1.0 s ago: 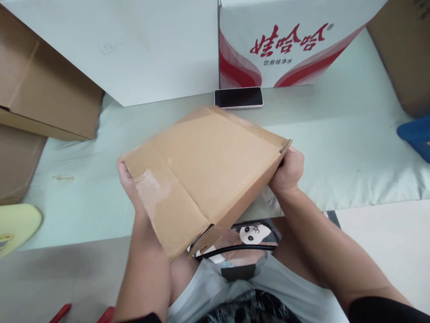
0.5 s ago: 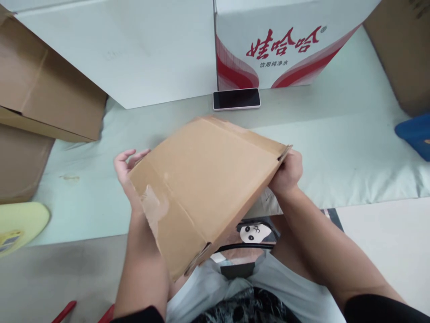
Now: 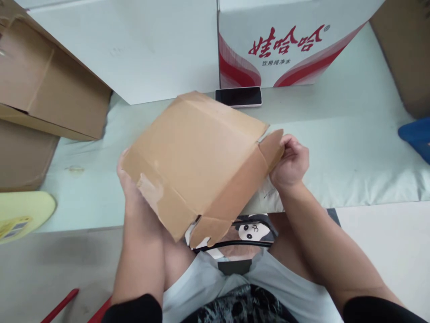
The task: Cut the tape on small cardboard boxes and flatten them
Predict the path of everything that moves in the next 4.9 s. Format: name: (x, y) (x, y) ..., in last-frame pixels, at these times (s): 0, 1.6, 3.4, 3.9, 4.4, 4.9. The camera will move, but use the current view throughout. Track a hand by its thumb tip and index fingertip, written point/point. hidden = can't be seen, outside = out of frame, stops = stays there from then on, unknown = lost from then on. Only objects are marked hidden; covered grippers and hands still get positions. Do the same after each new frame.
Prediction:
small brown cardboard box with torn tape marks: (198, 166) hidden (216, 148) (234, 118) (204, 137) (181, 150)
right hand: (292, 139)/(280, 152) (244, 164)/(257, 130) unknown

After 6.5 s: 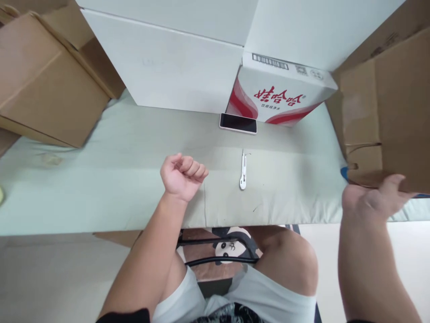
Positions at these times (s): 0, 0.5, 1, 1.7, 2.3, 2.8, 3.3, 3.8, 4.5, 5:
small brown cardboard box with torn tape marks: (386, 117) (375, 81) (353, 93) (299, 125) (299, 125) hidden hidden hidden hidden hidden
small brown cardboard box with tabbed flaps: (47, 83) (47, 83) (47, 83) (47, 83) (47, 83) (73, 101) (201, 153) (199, 169) (183, 176) (183, 177)
left hand: (179, 151)/(177, 172) (178, 150)/(176, 172) (175, 146)/(173, 170) (139, 154)/(138, 180) (41, 173)/(54, 198) (14, 187)/(29, 213) (51, 166)/(71, 172) unknown
right hand: (387, 171)/(401, 161) (353, 129)/(366, 116) unknown

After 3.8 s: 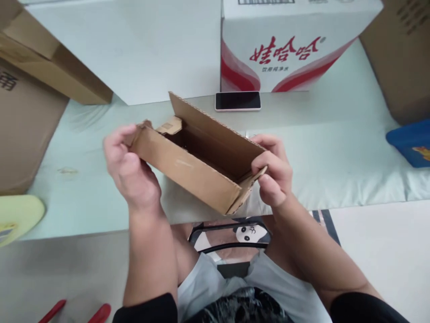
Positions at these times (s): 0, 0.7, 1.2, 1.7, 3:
small brown cardboard box with tabbed flaps: (198, 161) (185, 170) (185, 171) (187, 169) (188, 167)
right hand: (260, 177)/(253, 177) (240, 187)/(230, 181) (232, 158)/(236, 135) (231, 175)/(219, 177) (233, 159)/(225, 164)

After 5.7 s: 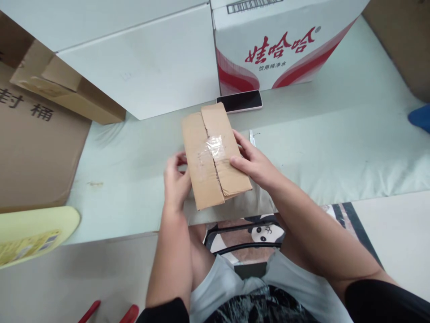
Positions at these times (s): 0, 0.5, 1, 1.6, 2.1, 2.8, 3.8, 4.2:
small brown cardboard box with tabbed flaps: (215, 156) (214, 157) (215, 158) (215, 157) (215, 157) (215, 159) (233, 160) (234, 161)
white utility knife: (253, 140) (253, 140) (253, 140) (244, 143) (242, 138) (239, 135) (294, 123) hidden
left hand: (194, 163)/(189, 156) (196, 174)/(199, 151) (196, 172)/(200, 151) (197, 172)/(201, 152) (198, 173)/(201, 152) (199, 175)/(201, 153) (218, 178)/(219, 155) (221, 180)/(221, 157)
right hand: (228, 160)/(226, 129) (262, 151)/(256, 143) (254, 156)/(242, 145) (245, 155)/(241, 136) (244, 148)/(237, 140) (243, 144)/(236, 138) (281, 121)/(286, 119) (271, 130)/(274, 144)

